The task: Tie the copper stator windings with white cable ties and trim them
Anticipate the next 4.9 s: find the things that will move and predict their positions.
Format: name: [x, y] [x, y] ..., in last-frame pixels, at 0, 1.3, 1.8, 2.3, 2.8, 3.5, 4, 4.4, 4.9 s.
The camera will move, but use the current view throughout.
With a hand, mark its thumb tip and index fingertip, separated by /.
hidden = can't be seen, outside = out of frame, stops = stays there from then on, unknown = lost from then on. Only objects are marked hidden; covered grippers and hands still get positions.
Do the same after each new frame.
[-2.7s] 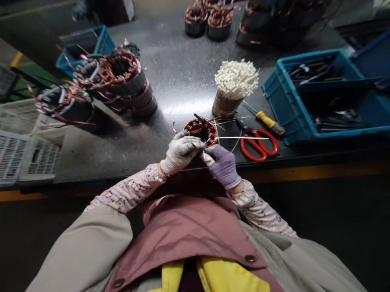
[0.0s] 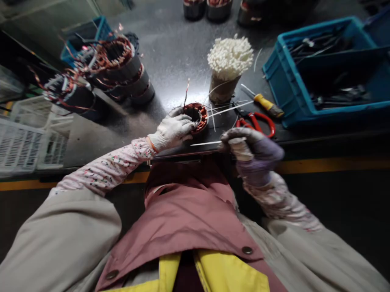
red-handled scissors: [255, 122] [255, 122] [255, 122] [255, 122] [255, 122] [255, 122] [255, 122] [255, 122] [246, 125]
white cable tie: [206, 144] [198, 138] [198, 136] [198, 135] [197, 133] [197, 135] [196, 137] [194, 123] [211, 137]
right hand: [233, 134]/[227, 135] [202, 159]/[195, 156] [198, 145]/[195, 153] [199, 139]/[196, 139] [192, 135]/[194, 138] [193, 138]/[195, 142] [194, 145]/[201, 149] [197, 94]/[198, 113] [251, 132]/[255, 119]

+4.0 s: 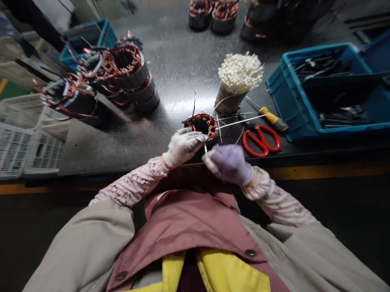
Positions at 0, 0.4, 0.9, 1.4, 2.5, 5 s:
copper-wound stator: [202, 128] [197, 127] [203, 127] [200, 134] [199, 136] [161, 56]
red-handled scissors: [258, 137] [258, 137] [253, 137] [239, 168] [236, 164] [269, 128]
white cable tie: [205, 148] [207, 136] [220, 148] [219, 156] hidden hidden
left hand: [205, 142]/[207, 140] [203, 145]/[206, 141] [198, 151]/[203, 135] [197, 154]/[201, 142] [194, 152]/[199, 142] unknown
right hand: [205, 158]/[210, 161] [211, 108]/[211, 126] [258, 144]/[261, 131] [235, 168]/[231, 152] [231, 157]/[229, 143] [263, 133]/[270, 129]

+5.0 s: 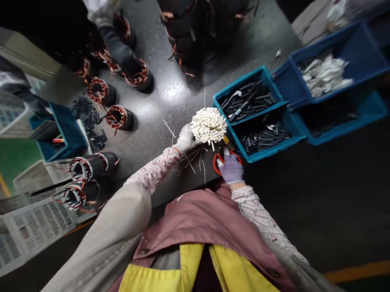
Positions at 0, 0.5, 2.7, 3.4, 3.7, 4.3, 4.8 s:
stack of copper-wound stators: [181, 32] [181, 32] [181, 32] outside outside [147, 70] [141, 136]
right hand: [220, 160]/[226, 150] [191, 171]/[195, 162] unknown

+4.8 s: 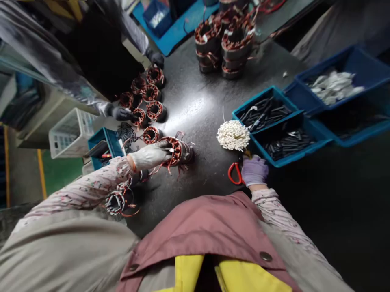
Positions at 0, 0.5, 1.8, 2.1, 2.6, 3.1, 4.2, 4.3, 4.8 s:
yellow-handled screwdriver: [247, 154] [242, 170] [203, 177] [180, 173] [203, 176] [205, 173] [200, 169] [209, 174] [200, 176]
stack of copper-wound stators: [177, 152] [175, 162] [173, 170] [169, 169] stops
left hand: [167, 159]/[171, 162] [179, 182]/[174, 165] [174, 185]/[172, 176] [171, 185]/[169, 178] [170, 186]/[170, 177] [169, 187]/[170, 181] [165, 185]/[164, 178] [164, 185]/[162, 178] [162, 185]/[160, 182]
right hand: [245, 164]/[246, 160] [236, 179]/[240, 169] [201, 178]/[198, 172] [183, 176]/[184, 178] [205, 179]/[204, 170] [206, 174]/[205, 168] [200, 173]/[200, 170] [207, 176]/[207, 172] [200, 177]/[202, 175]

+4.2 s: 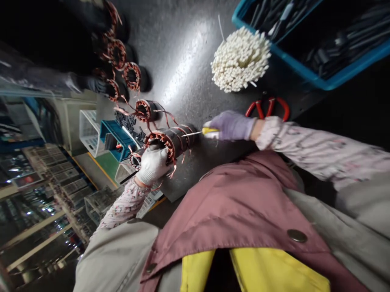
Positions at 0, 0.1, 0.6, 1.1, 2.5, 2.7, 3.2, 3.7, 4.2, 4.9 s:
yellow-handled screwdriver: [207, 131] [219, 134] [209, 138] [209, 137] [215, 138] [211, 138] [200, 138] [202, 137] [210, 143] [226, 142]
stack of copper-wound stators: [171, 143] [168, 143] [168, 144] [168, 144] [168, 145] [168, 146] [169, 149] [171, 148] [155, 152] [155, 152]
left hand: [172, 160]/[168, 154] [171, 161]/[166, 154] [169, 161]/[166, 159] [170, 162]/[166, 159] [170, 161]/[166, 159] [172, 162]/[166, 160] [173, 164]/[166, 163] [175, 159]/[173, 154] [136, 69]/[137, 53] outside
right hand: [204, 138]/[206, 132] [214, 137]/[215, 132] [207, 141]/[211, 138] [208, 139]/[211, 136] [213, 141]/[217, 139] [207, 140]/[212, 138] [199, 140]/[202, 137] [198, 138]/[199, 142] [207, 148]/[209, 149] unknown

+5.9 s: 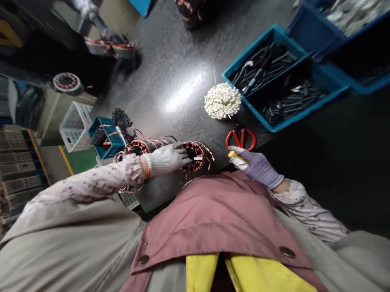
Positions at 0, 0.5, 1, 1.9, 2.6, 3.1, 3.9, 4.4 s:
yellow-handled screwdriver: [233, 154] [225, 154] [224, 157] [227, 156] [201, 157] [204, 159] [208, 161] [205, 155]
stack of copper-wound stators: [195, 157] [192, 162] [190, 163] [190, 162] [186, 163] [184, 158] [184, 159] [180, 158]
left hand: [183, 157]/[190, 156] [198, 172]/[193, 163] [192, 174]/[194, 167] [193, 172]/[197, 169] [190, 173]/[192, 171] [191, 173]/[183, 167] [185, 177]/[182, 166] [183, 175]/[175, 165]
right hand: [232, 157]/[228, 148] [225, 158]/[220, 149] [225, 160]/[220, 153] [227, 158]/[225, 154] [201, 160]/[203, 158] unknown

